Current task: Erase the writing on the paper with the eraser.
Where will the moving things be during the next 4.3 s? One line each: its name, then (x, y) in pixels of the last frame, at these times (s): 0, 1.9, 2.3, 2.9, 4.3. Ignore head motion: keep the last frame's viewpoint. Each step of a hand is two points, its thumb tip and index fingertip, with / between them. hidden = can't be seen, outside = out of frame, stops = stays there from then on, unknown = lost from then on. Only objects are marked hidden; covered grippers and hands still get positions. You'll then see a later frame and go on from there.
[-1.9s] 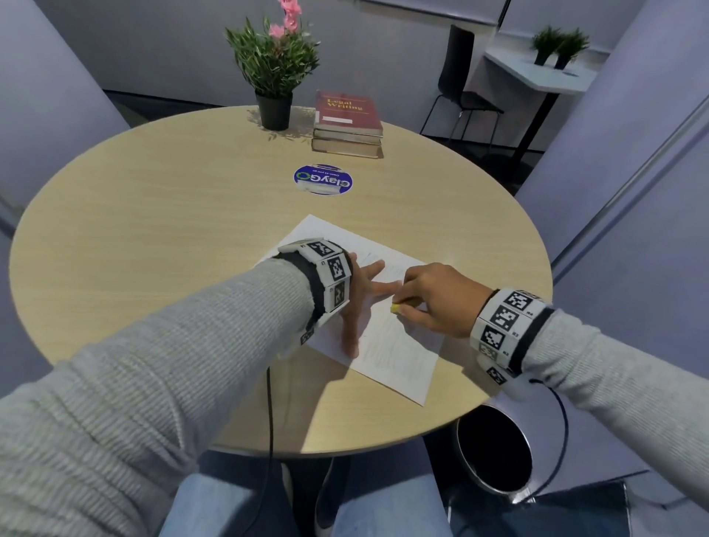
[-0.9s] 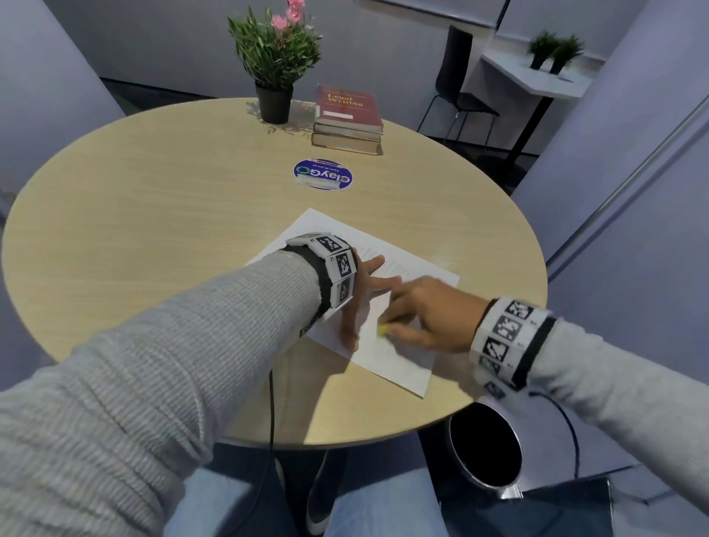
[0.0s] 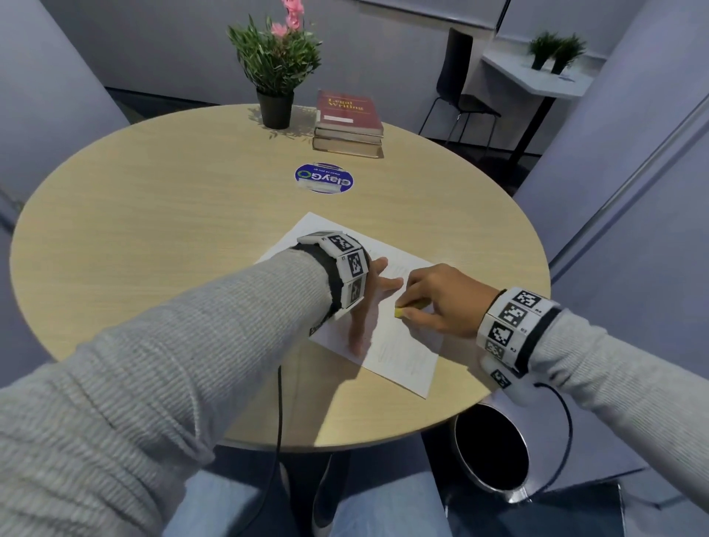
small yellow eraser: (399, 312) (385, 368) (410, 313) (401, 341) (415, 314)
right hand: (403, 315)/(398, 317) (390, 376)/(387, 377) (414, 316)/(407, 316) (405, 342)/(405, 346) (417, 315)/(408, 313)

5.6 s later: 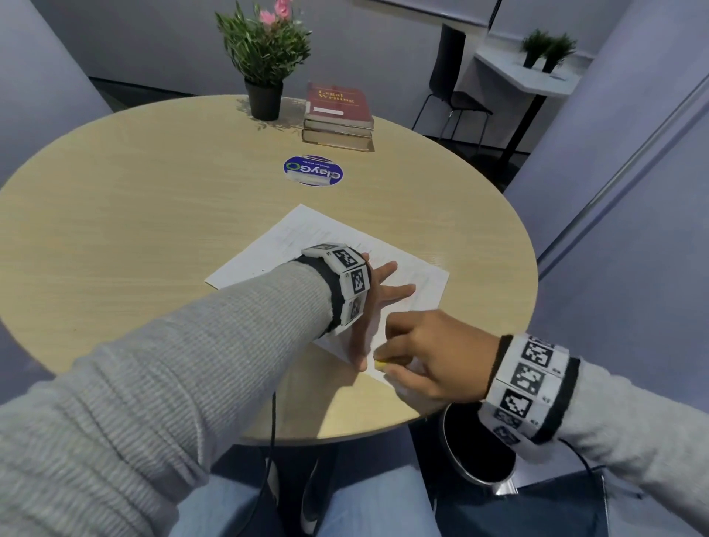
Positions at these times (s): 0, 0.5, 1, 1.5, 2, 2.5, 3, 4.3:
small yellow eraser: (380, 364) (404, 327) (407, 309) (384, 359) (411, 315) (399, 351) (410, 337) (414, 324)
left hand: (364, 364)/(410, 281) (360, 355)/(402, 280) (371, 355)/(410, 277) (377, 364)/(417, 281) (374, 367)/(414, 280) (380, 363)/(414, 298) (377, 359)/(411, 302) (402, 384)/(405, 288)
right hand: (389, 372)/(388, 374) (406, 329)/(400, 330) (410, 312)/(410, 317) (392, 368)/(390, 370) (415, 320)/(410, 322) (405, 359)/(400, 358) (413, 340)/(405, 337) (413, 329)/(408, 324)

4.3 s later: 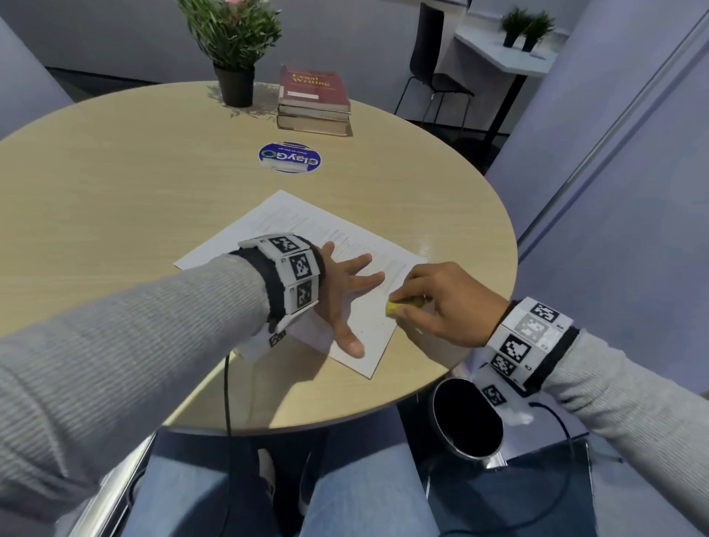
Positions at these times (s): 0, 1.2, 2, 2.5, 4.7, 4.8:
small yellow eraser: (394, 308) (423, 285) (422, 268) (395, 296) (386, 297) (403, 273)
white sheet of paper: (304, 276) (297, 284) (295, 291) stops
left hand: (382, 367)/(385, 273) (383, 358)/(380, 276) (382, 347)/(387, 256) (372, 337)/(387, 257) (362, 337)/(386, 258) (365, 339)/(387, 256)
right hand: (394, 312)/(389, 308) (422, 289)/(416, 282) (422, 269)/(419, 263) (394, 297)/(393, 298) (387, 299)/(387, 302) (401, 274)/(402, 275)

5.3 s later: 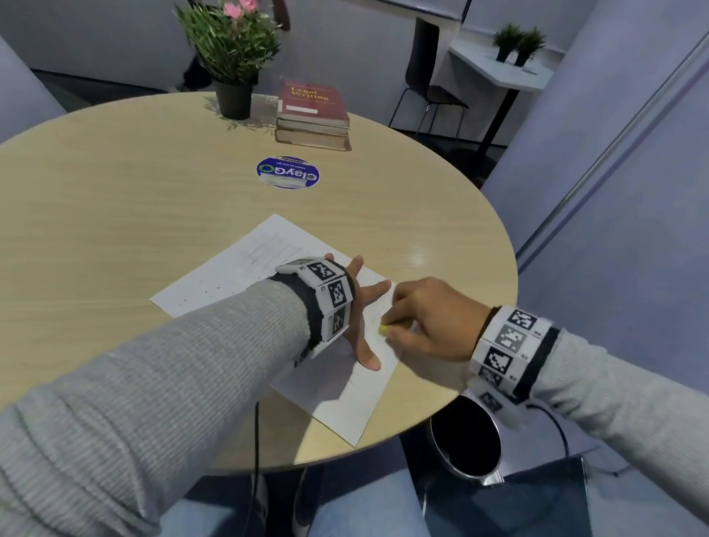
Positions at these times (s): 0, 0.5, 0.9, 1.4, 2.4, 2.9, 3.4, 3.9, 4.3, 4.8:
small yellow eraser: (384, 329) (382, 312) (385, 310) (391, 301) (362, 335) (387, 294) (373, 302) (354, 339) (364, 302) (366, 306)
left hand: (366, 366)/(385, 277) (405, 367)/(394, 278) (400, 368)/(400, 277) (375, 355)/(375, 275) (373, 354)/(374, 272) (359, 362)/(363, 274) (356, 371)/(363, 271) (351, 365)/(362, 269) (356, 366)/(363, 270) (357, 364)/(359, 270)
right hand: (388, 334)/(387, 335) (384, 313)/(382, 315) (384, 311)/(381, 312) (391, 297)/(389, 299) (366, 336)/(366, 339) (388, 290)/(386, 291) (372, 301)/(374, 307) (357, 342)/(355, 345) (363, 303)/(364, 306) (366, 306)/(365, 308)

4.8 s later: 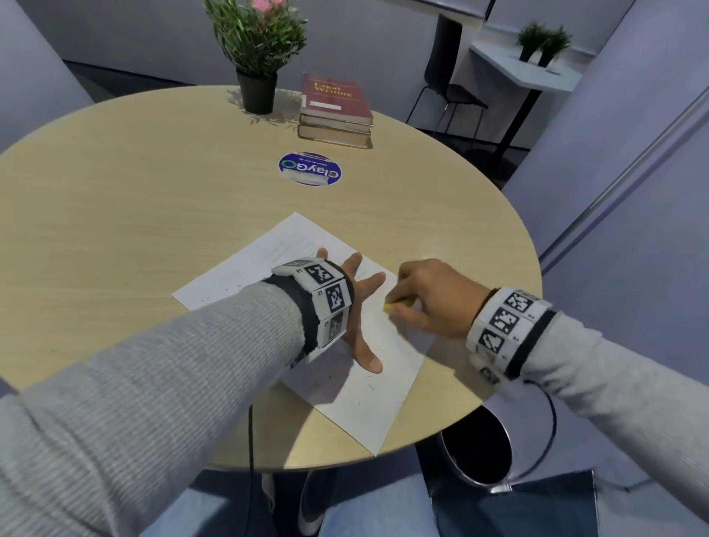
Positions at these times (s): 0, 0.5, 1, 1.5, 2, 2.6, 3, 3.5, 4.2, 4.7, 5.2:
small yellow eraser: (389, 308) (378, 318) (392, 290) (365, 327) (394, 285) (364, 317) (387, 284) (365, 314) (351, 324) (373, 285) (349, 310)
left hand: (378, 366)/(381, 271) (375, 371)/(382, 270) (365, 369)/(380, 272) (362, 361)/(377, 267) (379, 363)/(378, 271) (364, 363)/(380, 271) (364, 349)/(364, 267) (361, 349)/(365, 264) (365, 354)/(368, 272) (357, 352)/(353, 264) (345, 343)/(357, 258)
right hand: (389, 308)/(388, 309) (380, 319)/(377, 321) (393, 286)/(389, 286) (370, 330)/(370, 332) (395, 283)/(392, 285) (367, 319)/(370, 324) (387, 281)/(383, 282) (365, 317)/(366, 319) (356, 325)/(362, 331) (374, 280)/(372, 283) (350, 312)/(355, 317)

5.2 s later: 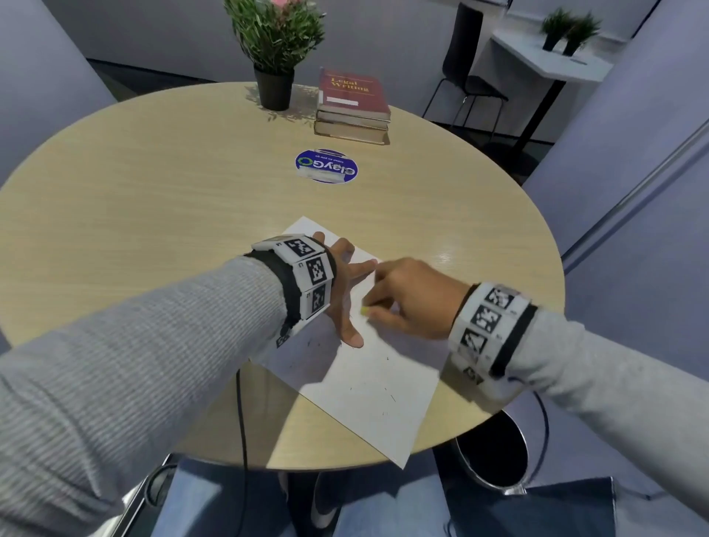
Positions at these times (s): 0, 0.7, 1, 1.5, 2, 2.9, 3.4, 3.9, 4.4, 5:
small yellow eraser: (366, 310) (354, 324) (358, 318) (379, 275) (378, 276) (364, 279) (351, 293) (349, 284) (349, 295) (373, 270)
left hand: (361, 344)/(374, 257) (362, 353)/(371, 263) (357, 355)/(372, 270) (367, 343)/(381, 269) (366, 348)/(378, 255) (353, 330)/(352, 246) (358, 336)/(352, 252) (361, 334)/(351, 262) (360, 337)/(355, 251) (364, 335)/(355, 250)
right hand: (366, 313)/(371, 318) (365, 332)/(368, 338) (366, 322)/(369, 329) (380, 276)/(378, 277) (378, 275)/(375, 276) (367, 278)/(367, 282) (355, 292)/(358, 299) (351, 283)/(351, 288) (351, 296)/(352, 300) (373, 269)/(370, 269)

